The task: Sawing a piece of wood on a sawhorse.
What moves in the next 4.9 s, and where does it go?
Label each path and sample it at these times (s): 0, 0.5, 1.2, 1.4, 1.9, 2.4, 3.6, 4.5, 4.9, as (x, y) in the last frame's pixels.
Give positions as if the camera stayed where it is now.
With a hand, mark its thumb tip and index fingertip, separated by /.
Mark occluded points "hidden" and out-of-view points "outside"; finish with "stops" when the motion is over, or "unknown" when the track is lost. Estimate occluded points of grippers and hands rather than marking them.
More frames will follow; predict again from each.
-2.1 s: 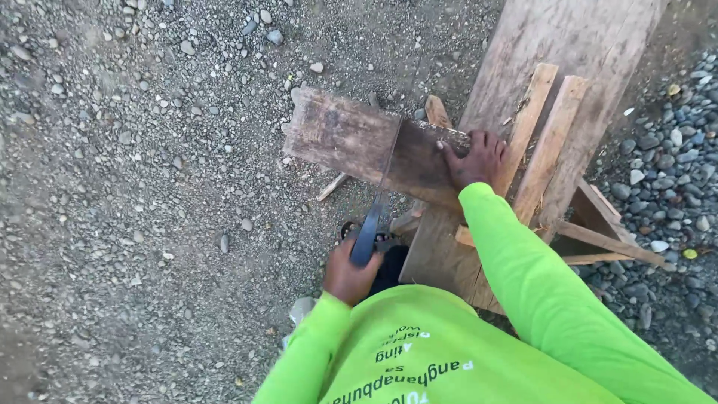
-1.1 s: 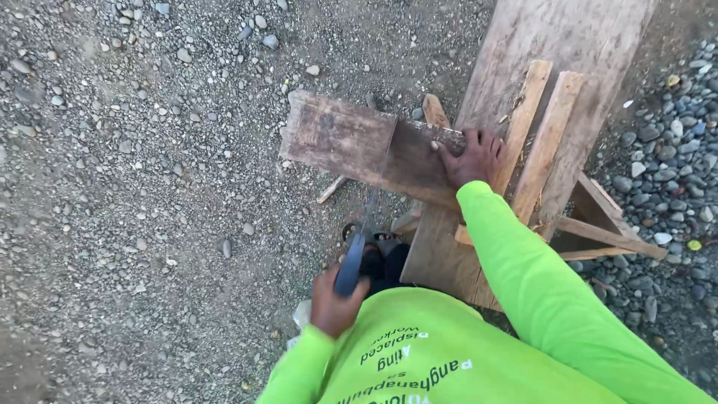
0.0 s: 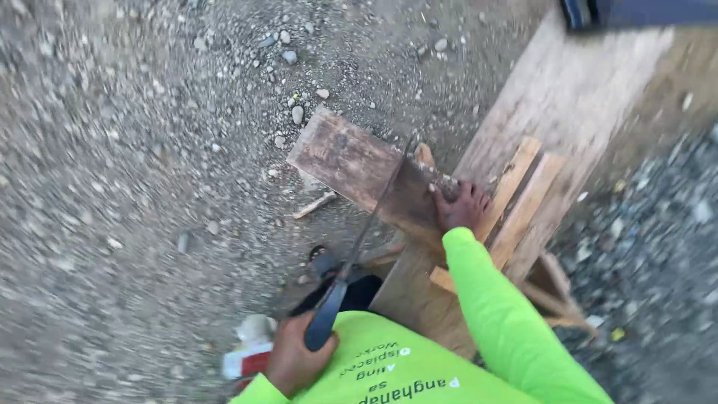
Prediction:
hand saw with dark blue handle and brownish blade: (366, 230) (409, 142) (412, 135) (408, 143) (378, 193) (395, 164) (369, 211) (371, 209) (410, 131)
short weathered wooden board: (379, 182) (383, 158) (379, 164) stops
left hand: (335, 332)/(328, 326) (399, 206)/(389, 203) (403, 190)/(395, 193) (401, 201)/(392, 199) (356, 271)/(346, 271) (381, 230)/(372, 230) (345, 297)/(337, 289) (347, 301)/(341, 284) (402, 184)/(392, 188)
right hand: (432, 188)/(460, 181) (434, 173)/(465, 163) (433, 178)/(463, 166) (431, 179)/(462, 170) (427, 179)/(459, 170) (427, 180)/(459, 174) (436, 174)/(462, 170) stops

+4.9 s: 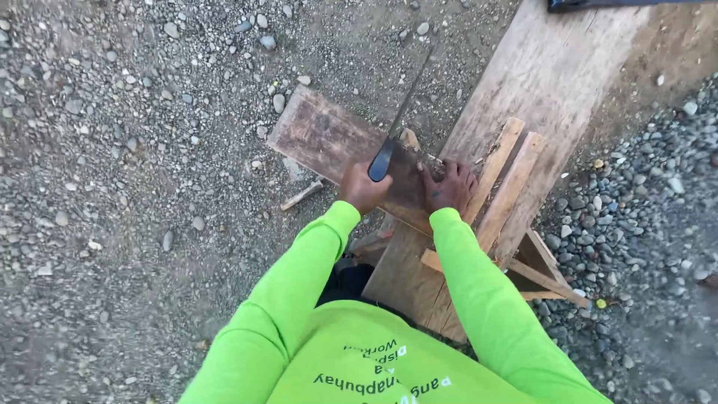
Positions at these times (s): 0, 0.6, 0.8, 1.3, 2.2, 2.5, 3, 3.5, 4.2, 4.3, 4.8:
hand saw with dark blue handle and brownish blade: (397, 121) (368, 178) (396, 119) (349, 219) (341, 223) (381, 155) (360, 190) (387, 152) (366, 178) (382, 156) (386, 157)
left hand: (388, 175)/(379, 179) (347, 256)/(340, 256) (390, 175)/(379, 180) (321, 322)/(315, 310) (309, 323)/(301, 316) (362, 212)/(353, 215) (331, 277)/(321, 270) (371, 203)/(364, 200) (334, 261)/(327, 253) (359, 222)/(351, 220) (367, 199)/(354, 164)

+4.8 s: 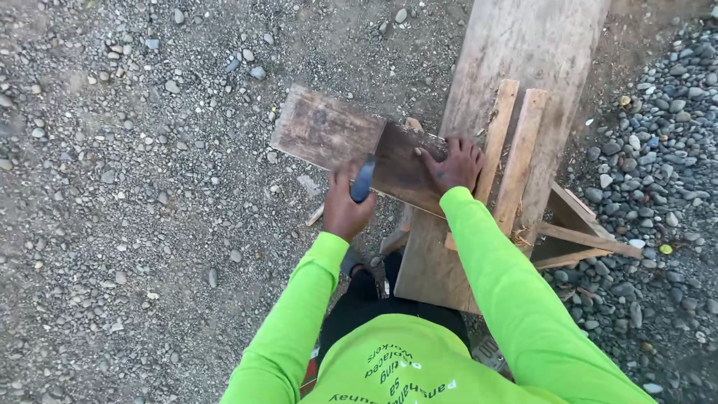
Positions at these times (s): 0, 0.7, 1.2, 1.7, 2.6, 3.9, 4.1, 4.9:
hand saw with dark blue handle and brownish blade: (377, 146) (371, 151) (373, 149) (369, 156) (360, 187) (379, 130) (358, 194) (378, 127)
left hand: (371, 190)/(350, 162) (372, 201)/(362, 179) (374, 201)/(363, 177) (369, 207)/(356, 179) (352, 252)/(337, 225) (372, 185)/(362, 166) (343, 278)/(329, 249) (370, 191)/(362, 170)

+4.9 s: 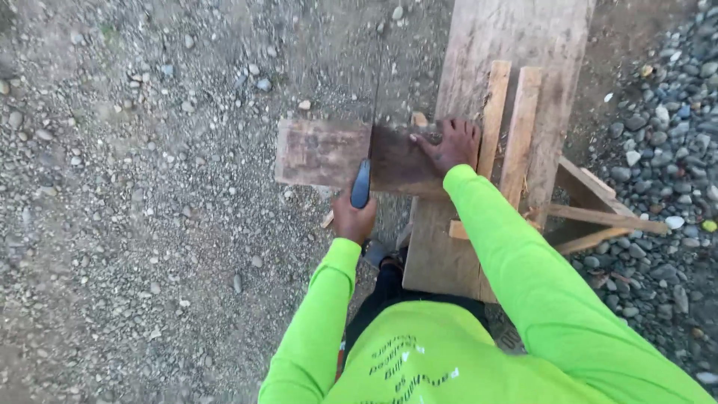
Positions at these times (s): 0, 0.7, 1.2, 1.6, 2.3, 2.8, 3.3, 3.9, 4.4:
hand saw with dark blue handle and brownish blade: (370, 135) (374, 128) (375, 132) (373, 104) (496, 83) (493, 80) (486, 74) (458, 64) (438, 65)
short weathered wooden board: (371, 157) (376, 164) (394, 166) (385, 125) (490, 85) (498, 83) (490, 64) (471, 61) (469, 56)
left hand: (372, 200)/(362, 179) (365, 202)/(355, 178) (353, 186)/(353, 190) (348, 188)/(345, 183) (410, 126)/(430, 91) (413, 101)/(443, 69) (381, 92)/(422, 62) (353, 83)/(383, 57) (351, 85)/(384, 56)
right hand: (413, 140)/(441, 123) (406, 155)/(438, 122) (410, 156)/(448, 138) (415, 135)/(456, 116) (509, 134)/(547, 156) (503, 145)/(534, 172) (476, 145)/(495, 180) (458, 127)/(485, 154) (457, 122)/(481, 154)

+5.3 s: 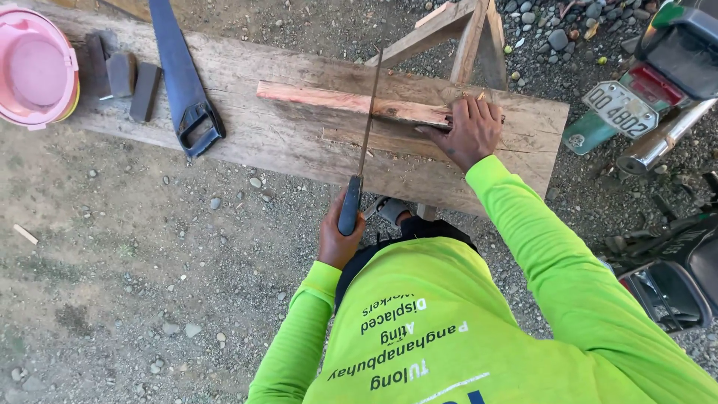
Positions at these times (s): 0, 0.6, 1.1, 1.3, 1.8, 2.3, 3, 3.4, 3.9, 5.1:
hand saw with dark blue handle and brownish blade: (367, 137) (364, 153) (360, 155) (359, 146) (374, 117) (380, 85) stops
short weathered wooden board: (365, 111) (364, 124) (363, 144) (367, 133) (380, 107) (379, 82) (374, 80) (375, 86) (377, 88) (382, 71)
left hand: (362, 216)/(349, 185) (363, 228)/(349, 199) (347, 255)/(334, 224) (347, 258)/(334, 231) (362, 211)/(352, 185) (366, 169)/(358, 141) (368, 159)/(358, 127) (371, 159)/(360, 129) (369, 160)/(357, 131) (377, 173)/(365, 142)
right hand: (422, 133)/(454, 111) (421, 152)/(445, 122) (428, 176)/(429, 146) (427, 171)/(424, 139) (452, 129)/(444, 103) (453, 105)/(446, 78) (448, 104)/(445, 79) (446, 106)/(446, 80) (446, 108)/(447, 84) (453, 92)/(460, 73)

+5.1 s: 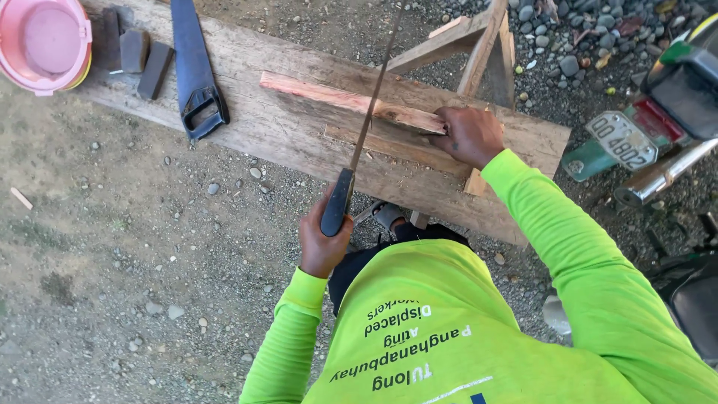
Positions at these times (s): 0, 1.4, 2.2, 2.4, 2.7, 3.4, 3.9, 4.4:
hand saw with dark blue handle and brownish blade: (365, 129) (349, 167) (340, 193) (341, 196) (335, 198) (339, 196) (327, 226) (329, 227)
short weathered wooden board: (363, 110) (365, 134) (338, 109) (340, 124) (340, 139) (377, 171) (324, 184) (349, 180)
left hand: (347, 217)/(338, 185) (390, 260)/(366, 246) (398, 271)/(388, 266) (402, 273)/(392, 271) (401, 266)/(386, 262) (411, 256)/(393, 253) (411, 270)/(406, 273) (415, 271)/(411, 275)
right hand: (431, 142)/(440, 124) (428, 123)/(423, 101) (377, 100)/(375, 68) (378, 105)/(375, 74) (373, 113)/(363, 89) (396, 139)/(385, 113) (333, 150)/(324, 125) (349, 153)/(346, 130)

